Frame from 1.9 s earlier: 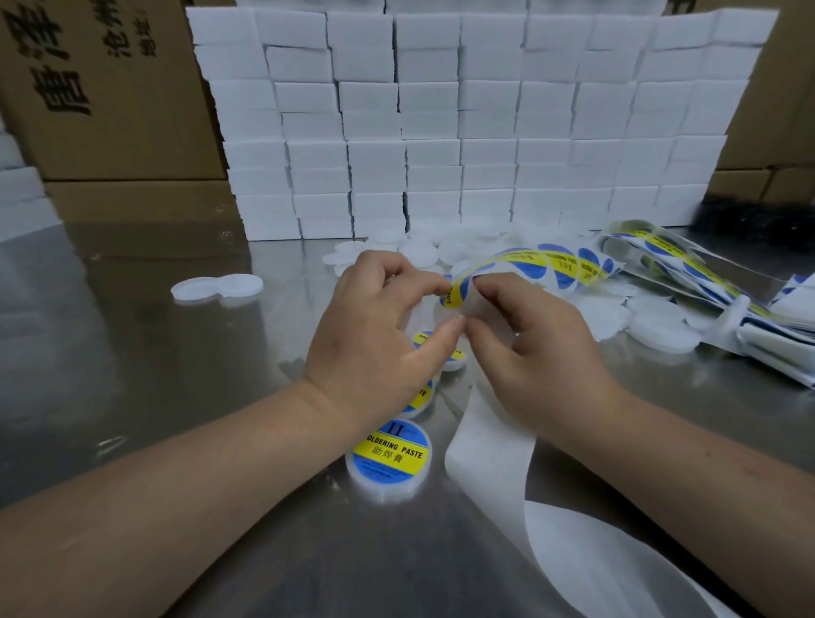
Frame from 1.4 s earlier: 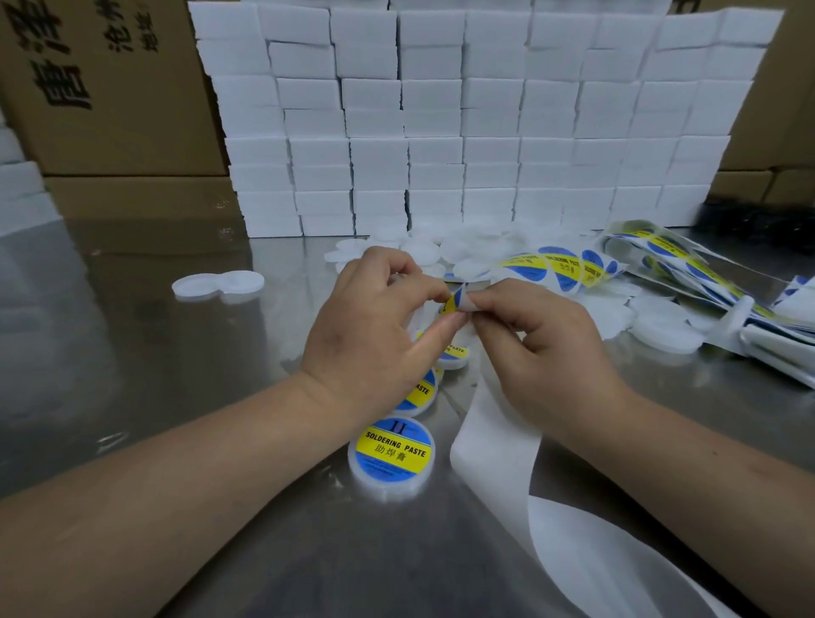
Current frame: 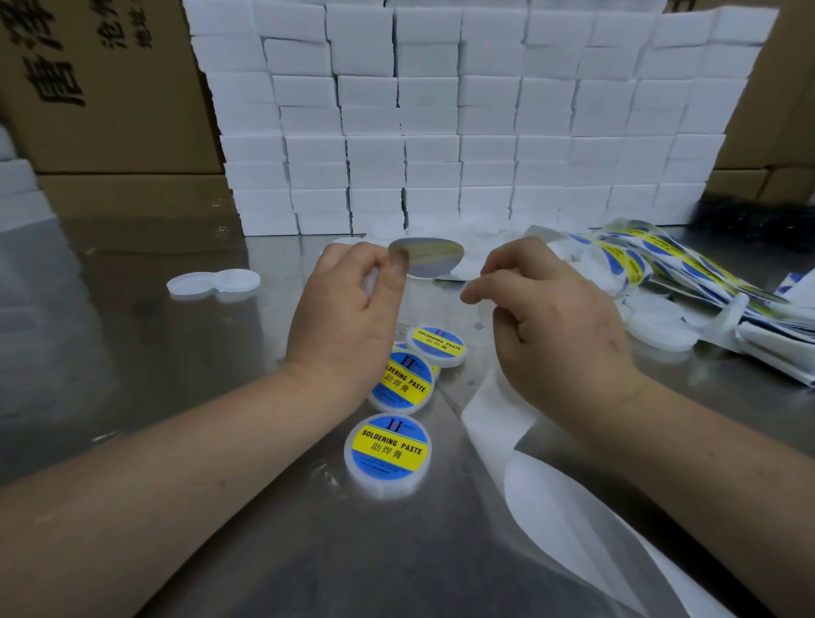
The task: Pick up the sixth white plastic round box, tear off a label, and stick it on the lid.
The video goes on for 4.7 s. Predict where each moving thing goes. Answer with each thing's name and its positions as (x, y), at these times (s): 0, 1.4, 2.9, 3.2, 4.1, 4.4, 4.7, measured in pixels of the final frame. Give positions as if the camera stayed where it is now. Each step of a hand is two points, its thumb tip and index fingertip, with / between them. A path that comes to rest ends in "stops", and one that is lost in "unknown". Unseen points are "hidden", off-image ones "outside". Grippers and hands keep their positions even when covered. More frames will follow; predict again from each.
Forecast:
white plastic round box: (373, 280) (395, 295) (405, 287) (416, 280) (437, 300) stops
round blue and yellow label: (427, 256) (469, 287) (461, 285) (461, 286) (449, 300) stops
long white label backing strip: (502, 395) (516, 382) (509, 385) (509, 385) (509, 395) stops
left hand: (401, 247)/(407, 273) (435, 283)/(416, 268) (429, 311)/(418, 253) (405, 247)/(430, 260) (433, 265)/(453, 248) (449, 278)/(459, 246) (452, 285)/(463, 248)
right hand: (509, 298)/(466, 297) (486, 266)/(486, 317) (477, 298)/(452, 277) (472, 298)/(453, 283) (458, 304)/(443, 307) (461, 304)/(448, 316) (461, 305)/(451, 316)

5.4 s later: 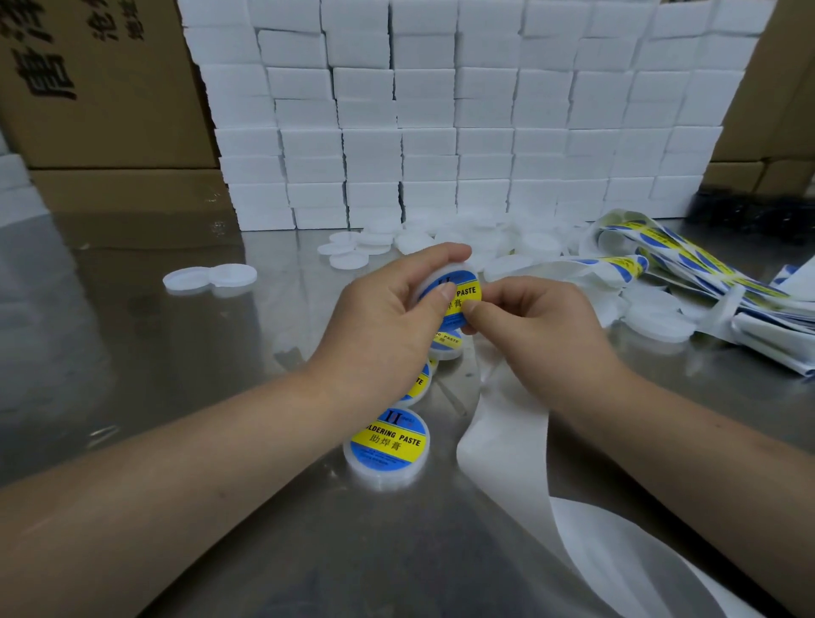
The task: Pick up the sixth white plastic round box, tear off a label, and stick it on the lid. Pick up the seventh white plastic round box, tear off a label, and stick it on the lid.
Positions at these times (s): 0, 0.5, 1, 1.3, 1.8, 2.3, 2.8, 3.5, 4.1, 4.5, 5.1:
white plastic round box: (447, 294) (438, 296) (429, 320) (435, 332) (404, 353) (387, 376) stops
round blue and yellow label: (450, 299) (438, 296) (430, 320) (435, 332) (406, 352) (387, 373) stops
round blue and yellow label: hidden hidden hidden hidden hidden hidden (528, 258) (551, 239) (469, 281) (461, 270) (461, 271)
long white label backing strip: (508, 389) (511, 401) (507, 404) (508, 411) (479, 378) (458, 371) (404, 331) (457, 350) (467, 373) (468, 360) (466, 358)
left hand: (453, 279)/(480, 243) (442, 267)/(466, 247) (435, 262)/(448, 292) (444, 269)/(440, 307) (416, 305)/(408, 321) (446, 255)/(475, 287) (423, 249)/(426, 241) (467, 273)/(445, 302) (358, 262)/(369, 268) (417, 254)/(418, 222) (419, 228)/(409, 218)
right hand: (457, 296)/(444, 303) (450, 298)/(453, 300) (456, 288)/(463, 326) (441, 320)/(459, 340) (492, 308)/(452, 266) (451, 310)/(444, 236) (509, 250)/(472, 312) (514, 280)/(516, 263) (483, 313)/(463, 309) (455, 302)/(466, 243) (467, 307)/(479, 214)

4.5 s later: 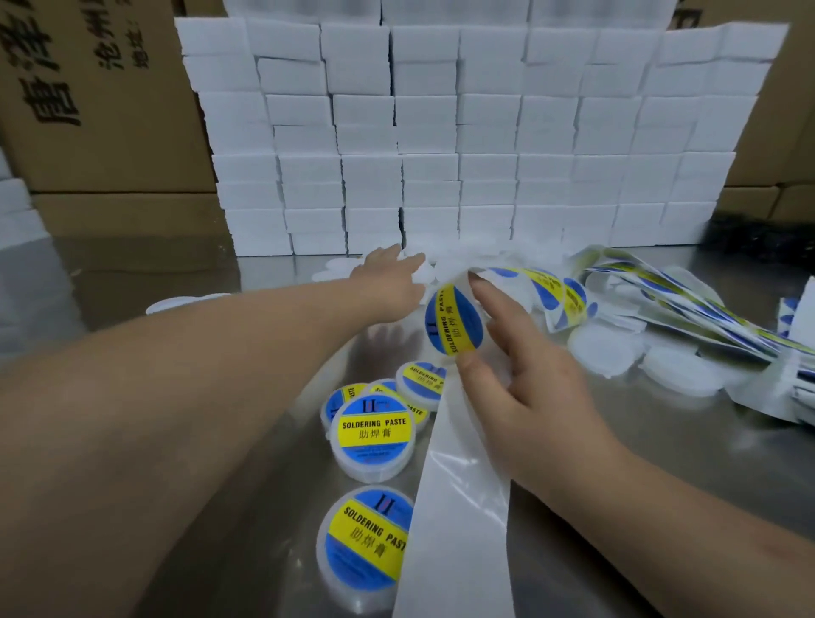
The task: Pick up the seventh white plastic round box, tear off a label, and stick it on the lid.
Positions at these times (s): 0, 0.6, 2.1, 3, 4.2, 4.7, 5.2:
white plastic round box: hidden (427, 263) (410, 341) (346, 278) (375, 294) (401, 326) (411, 331)
round blue and yellow label: (453, 320) (460, 316) (452, 324) (423, 280) (433, 318) (414, 336) (419, 337)
long white label backing strip: (461, 427) (460, 422) (480, 440) (496, 453) (491, 445) (487, 456) (490, 457)
left hand: (415, 284)/(417, 250) (418, 258)/(407, 246) (467, 342)/(452, 306) (406, 257)/(393, 243) (372, 234)/(399, 224) (408, 259)/(448, 273) (449, 308)/(461, 275)
right hand: (449, 351)/(457, 294) (462, 357)/(475, 257) (480, 336)/(448, 336) (501, 345)/(445, 334) (464, 321)/(457, 343) (446, 337)/(441, 369) (448, 332)/(440, 370)

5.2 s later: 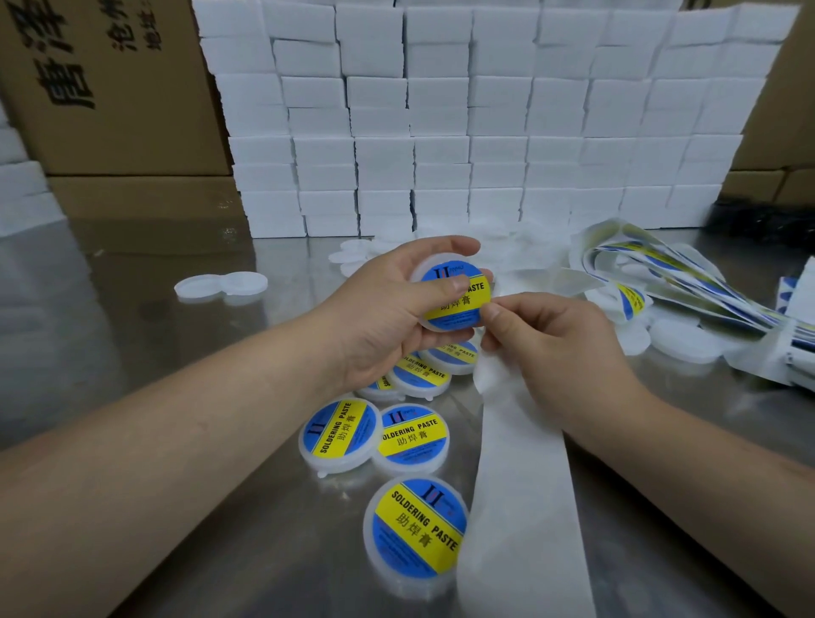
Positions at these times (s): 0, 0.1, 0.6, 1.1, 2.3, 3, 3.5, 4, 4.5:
white plastic round box: (447, 291) (449, 291) (452, 293) (471, 286) (441, 332) (423, 365) stops
round blue and yellow label: (455, 296) (454, 296) (456, 298) (471, 292) (442, 330) (424, 362) stops
long white label backing strip: (512, 408) (513, 408) (513, 408) (517, 410) (513, 399) (470, 385) (454, 374) (447, 362) (471, 376)
left hand: (473, 277)/(485, 246) (471, 278)/(486, 248) (472, 280)/(492, 250) (491, 285)/(526, 242) (458, 273)/(459, 300) (450, 257)/(459, 290) (463, 251)/(462, 253) (490, 282)/(474, 273) (424, 237)/(425, 253)
right hand: (472, 300)/(468, 330) (473, 299)/(468, 325) (475, 300)/(473, 332) (476, 298)/(485, 341) (512, 266)/(492, 346) (481, 320)/(461, 301) (458, 339)/(460, 312) (528, 268)/(507, 293) (528, 316)/(519, 236)

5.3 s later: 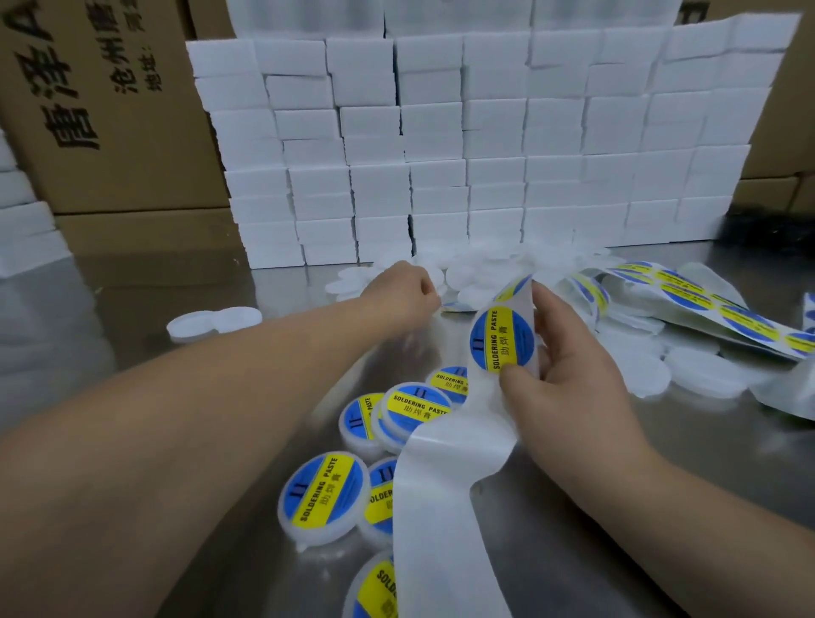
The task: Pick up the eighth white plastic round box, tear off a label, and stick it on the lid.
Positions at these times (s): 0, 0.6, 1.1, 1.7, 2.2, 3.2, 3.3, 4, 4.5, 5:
white plastic round box: (429, 283) (415, 287) (425, 327) (437, 348) (355, 280) (386, 303) (390, 307) (371, 280) (385, 315) (428, 324)
round blue and yellow label: (502, 340) (486, 325) (467, 325) (476, 341) (411, 271) (472, 318) (479, 332) (471, 320) (456, 329) (444, 338)
long white label backing strip: (465, 433) (472, 443) (502, 458) (506, 459) (513, 460) (525, 468) (527, 469) (527, 462) (521, 466) (520, 466)
left hand: (426, 289)/(428, 300) (417, 284)/(443, 277) (459, 320)/(459, 283) (481, 366)/(465, 329) (390, 261)/(380, 259) (443, 308)/(406, 270) (452, 326)/(409, 281) (393, 255)/(409, 264) (404, 262)/(430, 282) (421, 271)/(458, 270)
right hand: (505, 360)/(497, 277) (490, 372)/(473, 353) (477, 350)/(467, 356) (487, 349)/(474, 360) (505, 353)/(499, 315) (526, 305)/(492, 359) (528, 300)/(500, 359) (490, 326)/(491, 352) (475, 338)/(473, 357) (464, 346)/(465, 362)

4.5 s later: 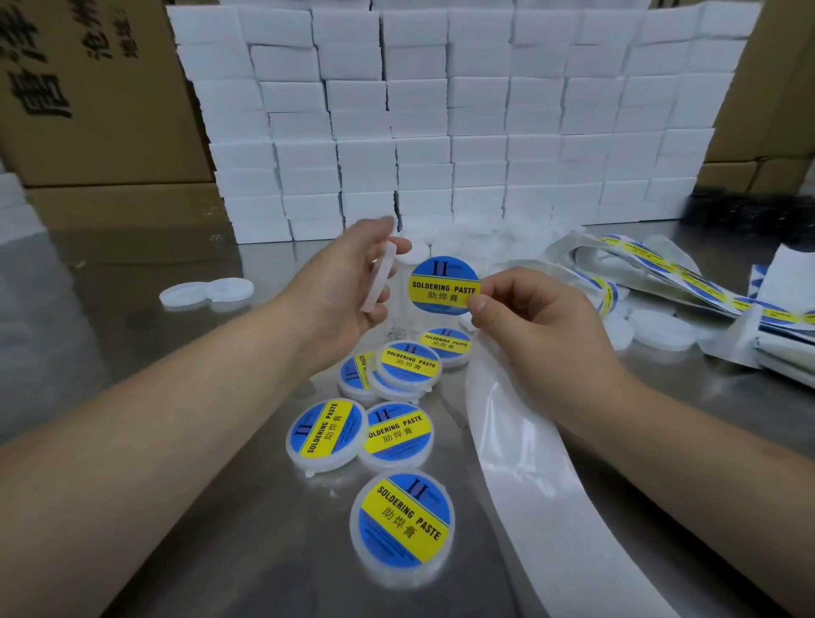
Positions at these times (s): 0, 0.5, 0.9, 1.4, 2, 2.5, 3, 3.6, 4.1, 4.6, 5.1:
white plastic round box: (378, 276) (419, 284) (432, 289) (439, 291) (441, 294) (450, 295) (453, 282) (459, 306) (446, 298) (392, 356) (386, 367)
round blue and yellow label: (444, 285) (435, 293) (437, 296) (442, 296) (443, 298) (452, 300) (455, 283) (460, 306) (447, 298) (392, 353) (386, 363)
long white label backing strip: (500, 401) (500, 401) (501, 403) (504, 402) (505, 402) (504, 403) (509, 402) (497, 416) (500, 406) (473, 394) (454, 373)
left hand: (396, 226)/(420, 247) (412, 235)/(446, 234) (427, 226)/(460, 247) (461, 279)/(469, 249) (464, 281)/(475, 252) (470, 292)/(490, 257) (461, 264)/(477, 237) (460, 248)/(450, 300) (440, 231)/(413, 290) (408, 313)/(400, 285) (461, 253)/(473, 237)
right hand: (461, 294)/(460, 308) (451, 302)/(452, 312) (452, 301)/(452, 314) (458, 294)/(460, 312) (459, 295)/(461, 314) (463, 294)/(469, 314) (498, 274)/(489, 300) (476, 275)/(468, 332) (489, 261)/(478, 345) (485, 327)/(459, 305) (471, 306)/(481, 293)

